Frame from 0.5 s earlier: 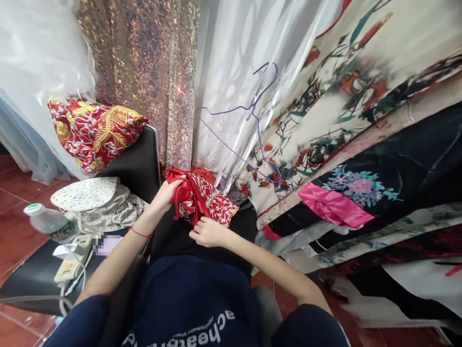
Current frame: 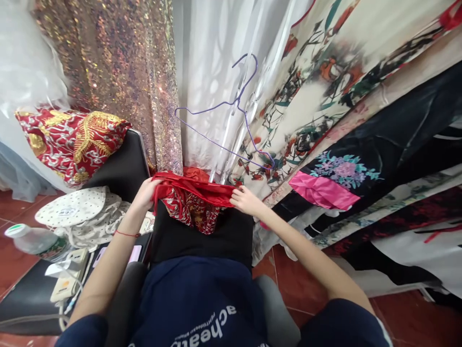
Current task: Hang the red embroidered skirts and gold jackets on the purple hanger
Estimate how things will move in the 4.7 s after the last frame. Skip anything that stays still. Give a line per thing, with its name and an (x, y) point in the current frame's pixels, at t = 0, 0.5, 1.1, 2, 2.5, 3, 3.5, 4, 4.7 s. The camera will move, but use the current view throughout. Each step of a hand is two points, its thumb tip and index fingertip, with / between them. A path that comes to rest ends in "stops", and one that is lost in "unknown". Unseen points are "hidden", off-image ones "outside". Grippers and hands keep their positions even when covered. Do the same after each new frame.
red embroidered skirt: (193, 200) (220, 193) (232, 179) (227, 176) (224, 175) (222, 181) (218, 178) (222, 169) (230, 164)
purple wire hanger: (235, 106) (235, 106) (235, 106) (236, 102) (235, 102) (235, 102) (236, 104) (239, 107) (245, 103)
left hand: (167, 178)/(168, 179) (200, 158)/(198, 145) (213, 158)/(208, 153) (207, 162)/(202, 144) (206, 167)/(207, 155) (193, 171)/(187, 171) (174, 144)/(173, 148) (165, 110)/(166, 117) (202, 121)/(201, 129)
right hand: (231, 202)/(232, 202) (274, 188)/(271, 190) (282, 167)/(271, 166) (249, 144)/(250, 147) (245, 144)/(248, 151) (244, 146)/(246, 153) (248, 147)/(249, 153) (259, 146)/(262, 153) (277, 136)/(273, 141)

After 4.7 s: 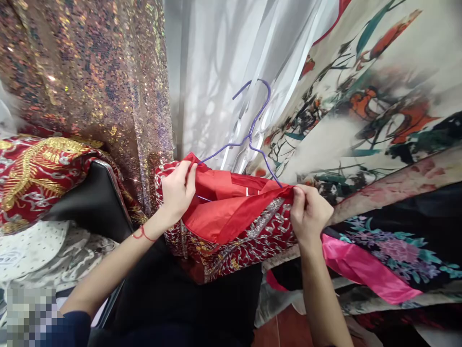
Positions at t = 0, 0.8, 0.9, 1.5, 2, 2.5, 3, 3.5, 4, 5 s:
red embroidered skirt: (224, 224) (219, 217) (219, 217) (215, 218) (219, 216) (220, 216) (210, 222) (210, 225) (205, 229) (194, 235)
purple wire hanger: (248, 141) (243, 138) (242, 137) (248, 141) (246, 140) (250, 139) (254, 140) (259, 138) (268, 137) (249, 135)
left hand: (189, 161)/(188, 169) (179, 152)/(175, 160) (174, 153)/(175, 163) (184, 163)/(184, 161) (181, 148)/(177, 150) (190, 157)/(186, 163) (179, 154)/(184, 164) (184, 161)/(186, 171) (195, 167)/(195, 175) (195, 164)/(177, 168)
right hand: (292, 189)/(284, 191) (261, 199)/(267, 179) (250, 199)/(254, 179) (208, 165)/(203, 167) (190, 163)/(190, 161) (193, 159)/(191, 154) (187, 169)/(176, 157) (198, 172)/(181, 171) (196, 176)/(192, 178) (247, 268)/(248, 270)

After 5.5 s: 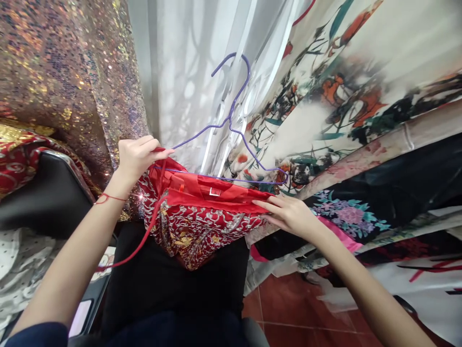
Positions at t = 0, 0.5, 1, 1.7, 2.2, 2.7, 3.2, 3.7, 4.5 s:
red embroidered skirt: (201, 214) (201, 213) (206, 211) (213, 211) (210, 213) (200, 212) (199, 210) stops
right hand: (266, 212)/(262, 206) (257, 221)/(267, 211) (277, 207)/(277, 203) (291, 175)/(281, 173) (278, 165)/(276, 172) (256, 176)/(272, 188) (255, 178)/(269, 192) (258, 185)/(271, 198) (259, 185)/(257, 178)

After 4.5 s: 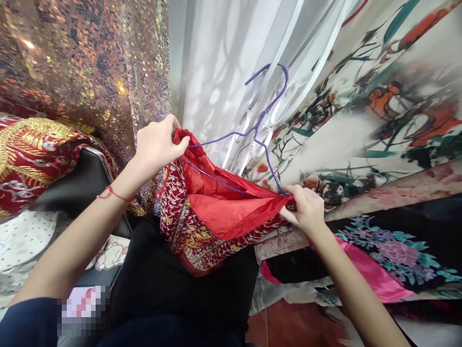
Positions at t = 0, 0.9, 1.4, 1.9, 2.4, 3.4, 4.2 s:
red embroidered skirt: (213, 214) (215, 210) (212, 212) (202, 212) (205, 212) (205, 214) (214, 204)
left hand: (187, 140)/(179, 134) (189, 146)/(185, 152) (182, 170)/(181, 171) (172, 138)/(174, 140) (175, 137)/(175, 140) (183, 144)/(183, 145) (185, 136)/(184, 139)
right hand: (280, 198)/(279, 190) (282, 181)/(283, 174) (235, 167)/(233, 165) (215, 160)/(209, 162) (206, 154)/(196, 159) (189, 88)/(191, 89) (280, 179)/(283, 177)

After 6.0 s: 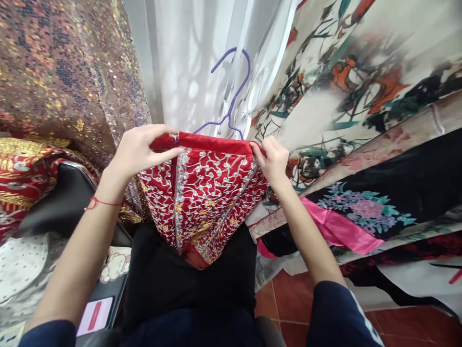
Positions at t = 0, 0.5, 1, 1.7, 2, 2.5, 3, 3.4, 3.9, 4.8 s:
red embroidered skirt: (204, 191) (201, 191) (204, 197) (205, 199) (203, 199) (212, 200) (215, 194) (217, 193) (217, 190) (220, 188)
left hand: (180, 151)/(175, 136) (168, 138)/(165, 140) (191, 155)/(179, 126) (193, 155)/(188, 146) (183, 147)/(179, 147) (191, 157)/(185, 156) (196, 161)/(191, 162) (198, 160)/(191, 163) (198, 160)/(193, 162) (200, 161)/(195, 161)
right hand: (253, 142)/(265, 155) (249, 145)/(261, 158) (257, 151)/(256, 159) (257, 151)/(257, 157) (254, 158)/(256, 153) (185, 212)/(183, 217) (175, 209)/(174, 215) (178, 212)/(179, 216) (177, 212)/(180, 218) (181, 213)/(182, 219)

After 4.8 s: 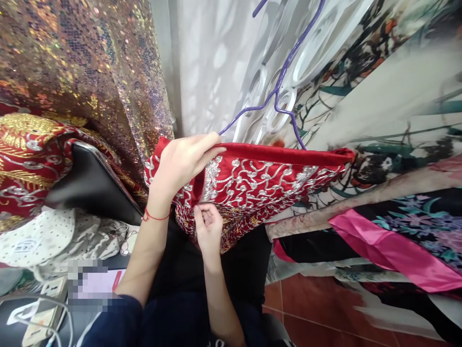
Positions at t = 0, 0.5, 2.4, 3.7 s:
red embroidered skirt: (242, 183) (241, 183) (237, 186) (232, 192)
right hand: (195, 206)/(195, 212) (197, 205)/(197, 210) (193, 166)/(190, 173) (337, 166)/(305, 176)

